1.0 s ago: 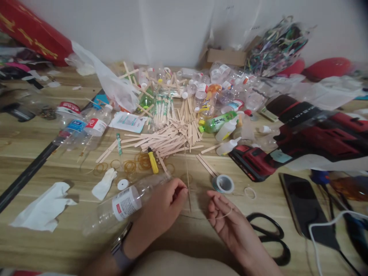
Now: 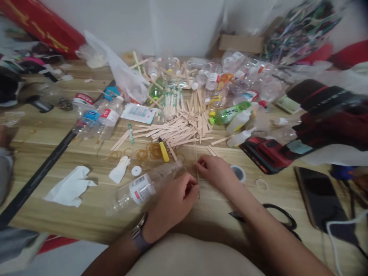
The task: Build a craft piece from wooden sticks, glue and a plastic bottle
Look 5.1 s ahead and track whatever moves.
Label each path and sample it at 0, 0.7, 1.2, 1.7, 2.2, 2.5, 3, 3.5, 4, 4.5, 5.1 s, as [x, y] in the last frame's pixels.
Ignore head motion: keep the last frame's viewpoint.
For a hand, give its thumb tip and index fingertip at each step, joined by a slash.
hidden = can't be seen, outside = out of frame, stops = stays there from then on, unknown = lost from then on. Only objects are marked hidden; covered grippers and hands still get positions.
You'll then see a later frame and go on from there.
wooden skewer with crossed-stick propeller: [197, 165] [215, 90] [130, 104] [121, 122] [133, 130] [140, 125] [195, 140] [203, 153] [199, 161] [202, 164] [204, 164]
white bottle cap: [136, 171] [136, 171] [136, 171] [136, 171] [136, 171] [140, 167] [197, 181] [199, 184] [196, 175] [202, 121] [208, 112]
left hand: [194, 186]/[194, 189] [196, 183]/[200, 187] [198, 193]/[201, 196] [199, 198]/[201, 197] [200, 198]/[202, 195] [199, 197]/[201, 198] [211, 200]/[207, 192] [203, 186]/[204, 200] [200, 178]/[199, 196] [204, 184]/[200, 202] [203, 186]/[200, 205]
right hand: [198, 163]/[199, 168] [207, 125]/[210, 133] [132, 141]/[135, 144] [128, 150]/[130, 154] [135, 147]/[137, 150] [143, 140]/[143, 144] [190, 142]/[198, 148] [196, 157]/[203, 162] [200, 179]/[193, 170] [199, 120]/[199, 124] [206, 115]/[200, 122]

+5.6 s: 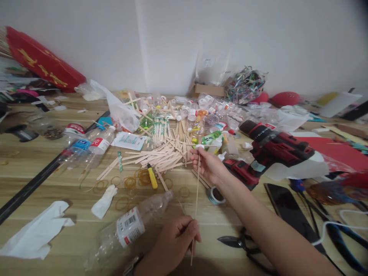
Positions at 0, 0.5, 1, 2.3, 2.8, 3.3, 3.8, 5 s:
wooden skewer with crossed-stick propeller: [197, 195] [212, 187] [208, 234] [208, 226] [218, 226] [207, 227] stops
white bottle cap: [200, 147] [197, 156] [188, 191] [184, 192] [190, 184] [190, 189] stops
clear plastic bottle with red and white label: [131, 228] [131, 228] [131, 228] [131, 228] [131, 228] [131, 228] [131, 228] [130, 219]
left hand: [200, 218]/[196, 242] [193, 210]/[193, 210] [199, 212]/[198, 222] [194, 203]/[194, 215] [193, 213]/[197, 222] [192, 221]/[192, 235] [196, 217]/[197, 228] [201, 219]/[199, 228]
right hand: [196, 147]/[190, 151] [195, 159]/[193, 165] [188, 195]/[182, 200] [200, 202]/[201, 211] [203, 200]/[205, 214] [204, 211]/[204, 216] [216, 217]/[214, 222] [216, 215]/[211, 221]

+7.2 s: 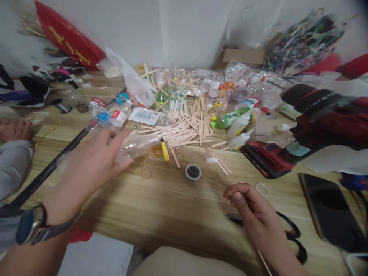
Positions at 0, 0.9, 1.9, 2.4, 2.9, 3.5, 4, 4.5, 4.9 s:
wooden skewer with crossed-stick propeller: [238, 211] [247, 196] [231, 189] [216, 189] [211, 186] [209, 183] [210, 182] [211, 183] [213, 188]
white bottle cap: [212, 159] [225, 140] [201, 150] [201, 151] [196, 148] [194, 148] stops
clear plastic bottle with red and white label: [118, 152] [134, 165] stops
small spool of thin line: [193, 172] [197, 184] [189, 206] stops
left hand: [129, 156]/[128, 135] [191, 189]/[195, 191] [212, 178]/[218, 178] [204, 180]/[203, 185] [203, 174]/[200, 180] [205, 177]/[206, 183] [206, 176]/[206, 185] [206, 178]/[208, 186] [208, 181]/[209, 189]
right hand: [232, 193]/[227, 198] [238, 171]/[232, 175] [231, 167]/[226, 175] [217, 170]/[214, 178] [218, 168]/[214, 176] [218, 173]/[212, 178] [218, 178]/[213, 179] [222, 176]/[216, 179] [226, 173]/[219, 177]

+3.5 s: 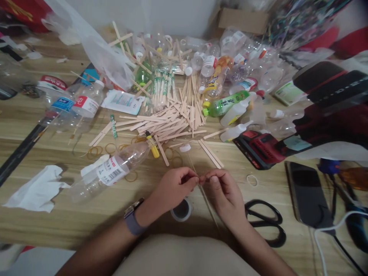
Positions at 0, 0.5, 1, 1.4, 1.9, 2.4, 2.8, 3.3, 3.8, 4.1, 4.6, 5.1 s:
wooden skewer with crossed-stick propeller: [202, 188] [204, 186] [204, 188] [206, 192] [204, 193] [202, 193] [204, 192] [205, 190] [210, 198] [212, 199] [207, 195] [209, 192]
white bottle cap: [185, 148] [186, 148] [184, 150] [185, 150] [184, 151] [183, 152] [182, 148] [179, 143] [181, 143] [182, 144] [181, 145] [182, 140]
left hand: [198, 179]/[198, 184] [198, 177]/[198, 185] [199, 179]/[200, 187] [201, 182]/[201, 189] [204, 184]/[197, 195] [203, 187]/[196, 195] [203, 184]/[197, 192] [201, 177]/[196, 187] [208, 185]/[206, 196] [210, 186]/[206, 200] [203, 185]/[196, 195] [200, 180]/[200, 189]
right hand: [212, 176]/[205, 180] [212, 180]/[207, 182] [216, 180]/[210, 183] [221, 176]/[213, 179] [222, 177]/[215, 182] [199, 210]/[193, 216] [198, 216]/[190, 218] [208, 200]/[203, 198] [212, 190]/[204, 195] [205, 193]/[200, 189] [207, 188]/[207, 195] [204, 183]/[211, 195]

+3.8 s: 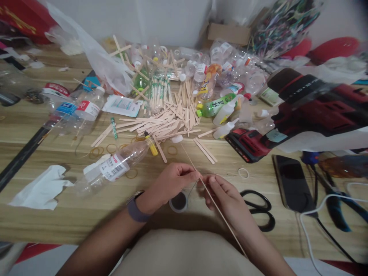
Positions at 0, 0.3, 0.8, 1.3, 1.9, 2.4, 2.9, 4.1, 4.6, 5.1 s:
wooden skewer with crossed-stick propeller: [204, 186] [205, 186] [202, 184] [203, 182] [197, 180] [193, 183] [192, 182] [193, 184] [192, 184] [191, 180]
white bottle cap: [177, 139] [178, 139] [177, 141] [178, 137] [192, 131] [188, 135] [188, 138] [189, 140] [205, 146] [202, 145]
left hand: [201, 174]/[200, 184] [203, 174]/[201, 187] [198, 175]/[192, 185] [195, 171]/[196, 179] [197, 170]/[195, 179] [193, 171]/[190, 179] [189, 171]/[187, 175] [192, 173]/[193, 181] [195, 175]/[193, 185] [193, 176]/[191, 184]
right hand: [205, 177]/[199, 185] [198, 180]/[195, 180] [201, 178]/[202, 185] [198, 173]/[205, 184] [196, 174]/[204, 185] [196, 169]/[200, 176] [195, 171]/[198, 178] [195, 185]/[193, 184] [199, 176]/[194, 182] [209, 159]/[203, 153]

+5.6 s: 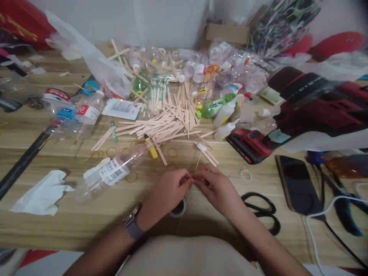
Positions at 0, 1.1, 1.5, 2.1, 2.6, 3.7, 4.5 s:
white bottle cap: [202, 147] [203, 147] [203, 145] [202, 145] [202, 145] [195, 144] [197, 139]
left hand: [192, 180]/[191, 186] [189, 181]/[190, 185] [190, 177]/[192, 181] [191, 178]/[193, 183] [192, 178]/[192, 183] [188, 187]/[189, 192] [193, 176]/[193, 183]
right hand: [195, 178]/[193, 184] [196, 178]/[191, 180] [197, 180]/[194, 180] [197, 181]/[195, 181] [200, 182]/[200, 180] [189, 160]/[187, 170] [189, 160]/[187, 167]

